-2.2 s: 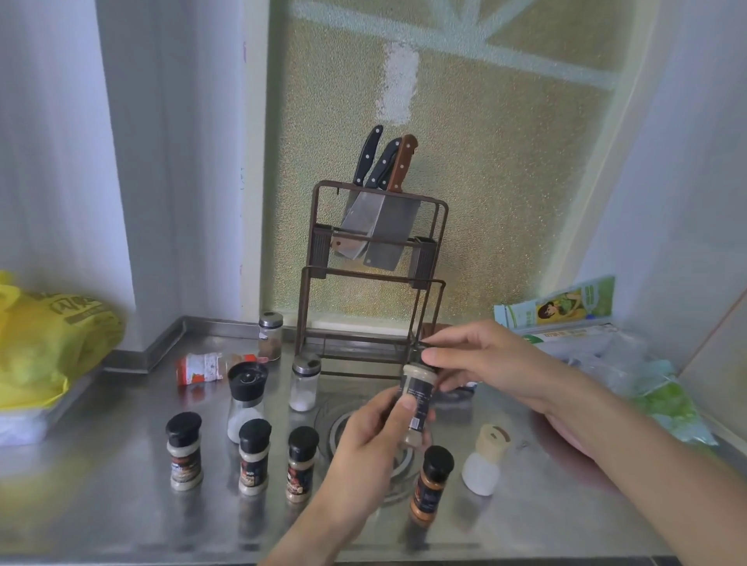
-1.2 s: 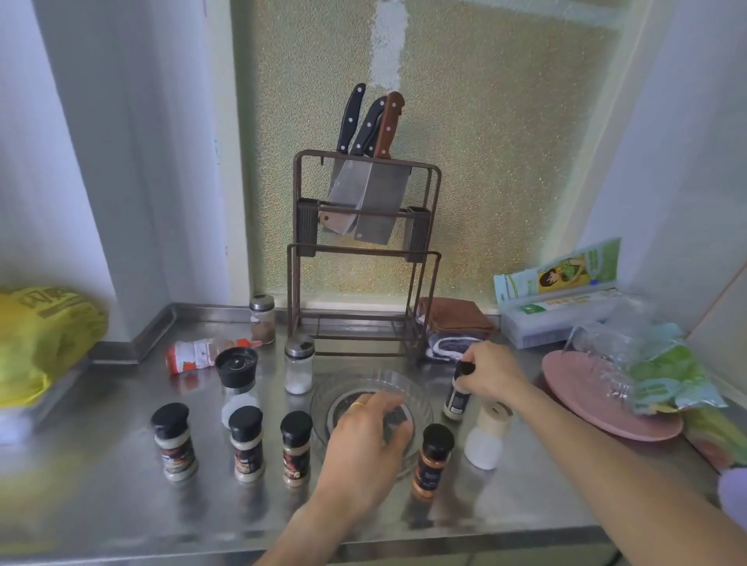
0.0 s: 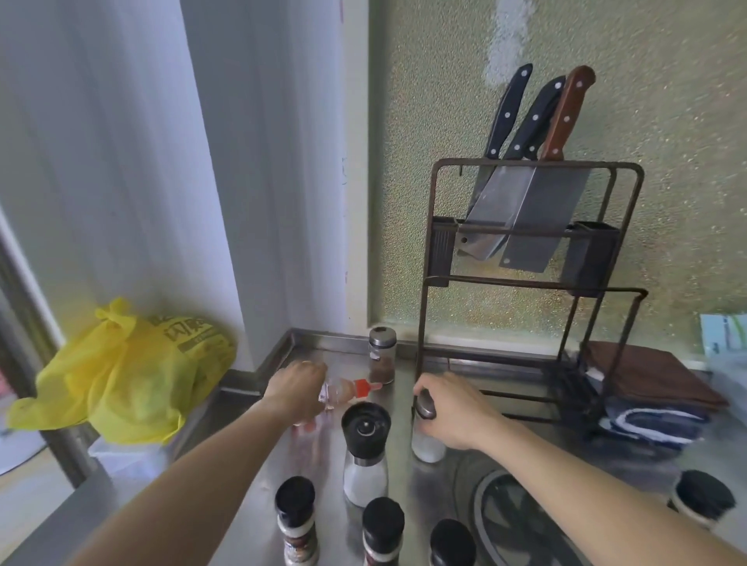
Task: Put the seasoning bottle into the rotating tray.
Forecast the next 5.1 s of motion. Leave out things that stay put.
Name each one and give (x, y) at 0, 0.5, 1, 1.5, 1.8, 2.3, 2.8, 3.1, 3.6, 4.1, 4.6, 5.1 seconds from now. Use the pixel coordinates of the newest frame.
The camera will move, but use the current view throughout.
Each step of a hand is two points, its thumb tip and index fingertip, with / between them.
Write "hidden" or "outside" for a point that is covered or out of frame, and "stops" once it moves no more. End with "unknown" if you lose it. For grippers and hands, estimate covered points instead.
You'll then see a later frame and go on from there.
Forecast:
squeeze bottle with red nozzle: (333, 394) (333, 322) (517, 429) (522, 445) (533, 429) stops
steel-lidded glass shaker of white seasoning: (428, 429) (458, 395) (565, 437) (555, 456) (565, 458) (570, 446) stops
steel-lidded glass shaker of brown seasoning: (382, 355) (382, 355) (382, 355) (382, 355) (382, 355) (382, 355) (378, 362) (386, 353) (500, 480) (483, 476) (492, 466) (502, 456)
black-topped salt grinder: (365, 454) (365, 454) (365, 454) (365, 454) (365, 454) (365, 454) (368, 454) (444, 446) (564, 514) (528, 545) outside outside
black-capped spice bottle with red-brown label: (298, 520) (298, 520) (298, 520) (298, 520) (298, 520) (298, 520) (298, 520) (298, 520) (298, 520) (298, 520) (298, 520) (299, 542)
black-capped spice bottle with dark label: (382, 534) (382, 534) (382, 534) (382, 534) (382, 534) (382, 534) (382, 534) (382, 534) (382, 534) (382, 534) (382, 534) (370, 549)
left hand: (323, 405)/(320, 374) (348, 334)/(321, 310) (532, 433)/(505, 388) (524, 464)/(504, 404) (459, 378)/(468, 374) (374, 359)/(386, 309) (375, 355)/(386, 332) (388, 353)/(395, 319) (516, 481)/(478, 439) (488, 497)/(479, 440) (373, 455)/(363, 427) (305, 532)/(320, 486)
right hand: (420, 421)/(416, 395) (455, 401)/(459, 358) (564, 447)/(566, 391) (557, 465)/(555, 406) (559, 414)/(568, 372) (350, 464)/(352, 379) (363, 457)/(362, 414) (435, 456)/(437, 396) (550, 524)/(562, 449) (514, 557)/(518, 471) (463, 523)/(480, 448) (383, 549)/(377, 510)

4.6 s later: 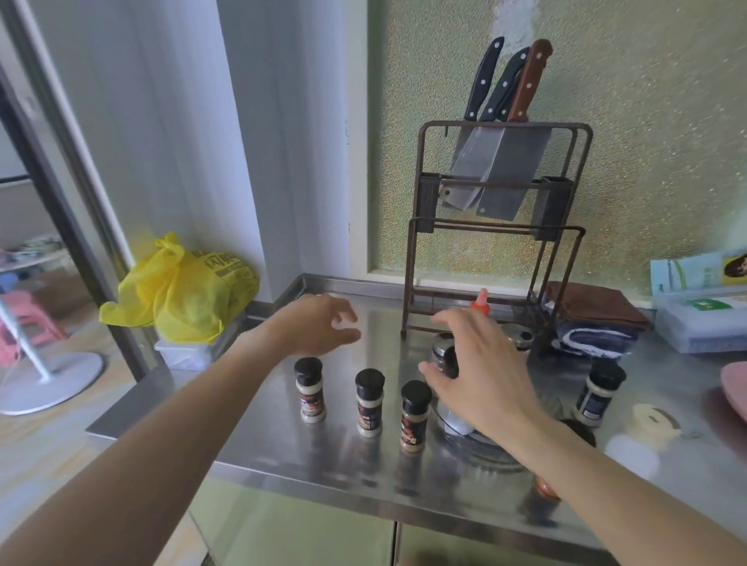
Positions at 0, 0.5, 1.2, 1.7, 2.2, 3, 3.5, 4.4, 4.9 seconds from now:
black-capped spice bottle with red-brown label: (310, 390) (310, 394) (516, 384) (497, 422) (471, 408) stops
black-capped spice bottle with dark label: (369, 403) (361, 407) (535, 393) (517, 420) (499, 417) stops
black-capped bottle of orange spice: (558, 467) (558, 467) (558, 467) (558, 467) (558, 467) (558, 467) (558, 467) (528, 416) (527, 419)
cream-topped salt grinder: (641, 441) (641, 441) (641, 441) (641, 441) (641, 441) (570, 376) (561, 388) (575, 397) (585, 404)
left hand: (362, 334)/(356, 322) (315, 387)/(325, 363) (517, 386)/(514, 345) (502, 422)/(511, 382) (576, 380)/(566, 356) (459, 329)/(442, 342) (466, 340)/(449, 343) (466, 369)/(436, 364) (427, 391)/(426, 387)
right hand: (417, 363)/(433, 320) (367, 394)/(365, 371) (537, 393)/(533, 353) (522, 412)/(510, 378) (633, 401)/(642, 377) (555, 371)/(562, 339) (553, 378)/(558, 348) (524, 407)/(534, 378) (618, 385)/(613, 365)

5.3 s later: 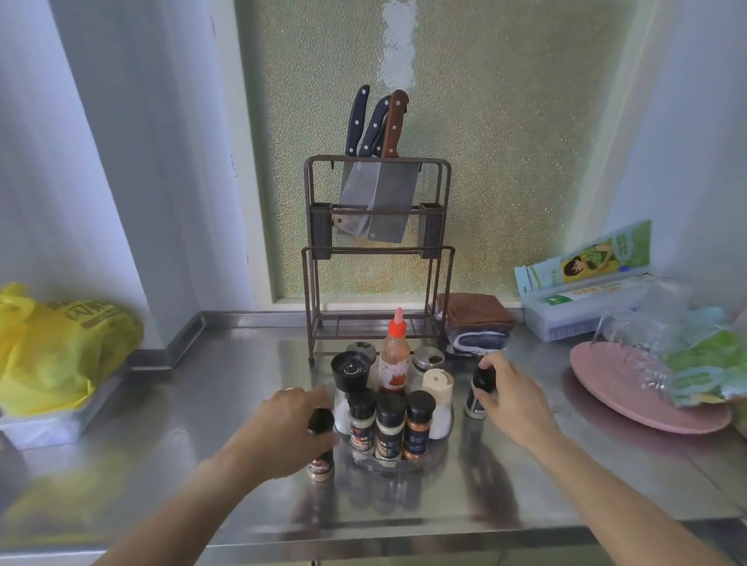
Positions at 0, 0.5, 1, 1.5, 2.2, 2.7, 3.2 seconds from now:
black-capped seasoning bottle with black label: (480, 392) (446, 316) (416, 359) (409, 379) (406, 379) (405, 378) (284, 356)
squeeze bottle with red nozzle: (394, 356) (394, 356) (394, 356) (394, 356) (394, 356) (391, 336) (232, 310)
steel-lidded glass shaker of white seasoning: (426, 364) (426, 364) (426, 364) (426, 364) (426, 364) (424, 358) (289, 332)
steel-lidded glass shaker of brown seasoning: (363, 354) (363, 354) (363, 354) (363, 354) (363, 354) (362, 350) (230, 332)
black-topped salt grinder: (348, 391) (348, 391) (348, 391) (348, 391) (348, 391) (346, 372) (177, 350)
black-capped spice bottle with red-brown label: (362, 422) (362, 422) (362, 422) (362, 422) (362, 422) (359, 419) (227, 403)
black-capped spice bottle with dark label: (390, 427) (390, 427) (390, 427) (390, 427) (390, 427) (386, 427) (258, 406)
black-capped spice bottle with black and red label: (321, 445) (366, 318) (390, 368) (386, 380) (384, 384) (382, 384) (256, 365)
black-capped bottle of orange spice: (417, 425) (417, 425) (417, 425) (417, 425) (417, 425) (414, 423) (286, 398)
cream-topped salt grinder: (437, 403) (437, 403) (437, 403) (437, 403) (437, 403) (431, 391) (282, 360)
clear round rotating tray: (392, 433) (392, 433) (392, 433) (392, 433) (392, 433) (390, 433) (268, 414)
left hand: (331, 425)/(334, 409) (377, 311)/(366, 280) (389, 369)/(390, 344) (391, 384)/(391, 356) (329, 408)/(322, 385) (334, 428)/(341, 404) (205, 420)/(229, 397)
right hand: (478, 391)/(485, 370) (444, 302)/(461, 282) (411, 352)/(412, 329) (402, 379)/(405, 362) (460, 419)/(467, 394) (444, 427)/(441, 401) (321, 395)/(321, 377)

